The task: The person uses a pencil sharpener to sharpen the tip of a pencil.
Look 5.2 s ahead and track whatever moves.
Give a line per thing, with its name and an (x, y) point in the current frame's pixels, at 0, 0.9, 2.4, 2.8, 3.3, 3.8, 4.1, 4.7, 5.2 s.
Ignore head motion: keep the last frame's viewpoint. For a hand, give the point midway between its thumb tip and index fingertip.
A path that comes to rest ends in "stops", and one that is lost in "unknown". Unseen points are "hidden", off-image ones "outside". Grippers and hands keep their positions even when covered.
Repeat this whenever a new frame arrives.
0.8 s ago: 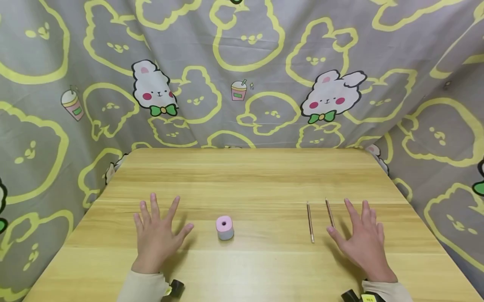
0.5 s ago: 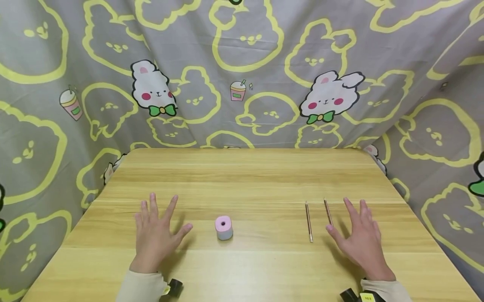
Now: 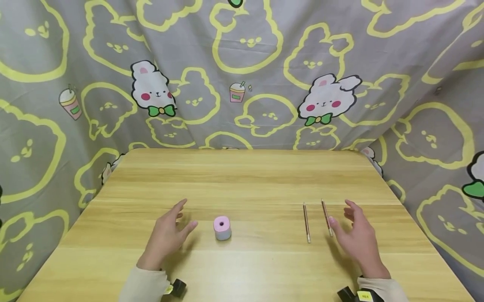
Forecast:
red striped pencil: (306, 222) (306, 222) (306, 221) (307, 221) (304, 221) (304, 216) (305, 214) (299, 216) (292, 219)
left hand: (191, 212) (218, 219) (225, 229) (225, 228) (226, 229) (224, 229) (224, 228) (226, 228) (229, 229)
right hand: (340, 210) (319, 211) (308, 234) (309, 237) (312, 235) (313, 228) (314, 225) (310, 225) (304, 227)

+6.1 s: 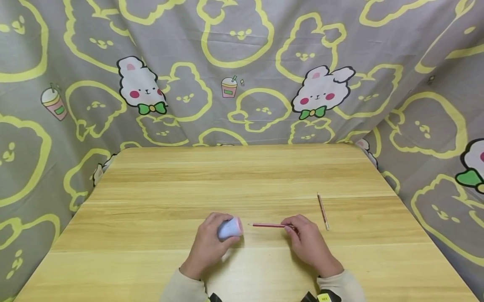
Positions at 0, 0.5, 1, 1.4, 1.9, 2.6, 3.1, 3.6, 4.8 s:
pink and blue pencil sharpener: (230, 228) (234, 229) (235, 231) (237, 233) (238, 234) stops
left hand: (236, 231) (240, 232) (241, 234) (242, 235) (244, 237) stops
right hand: (285, 229) (281, 230) (278, 232) (276, 232) (278, 232) (278, 233) (276, 234) stops

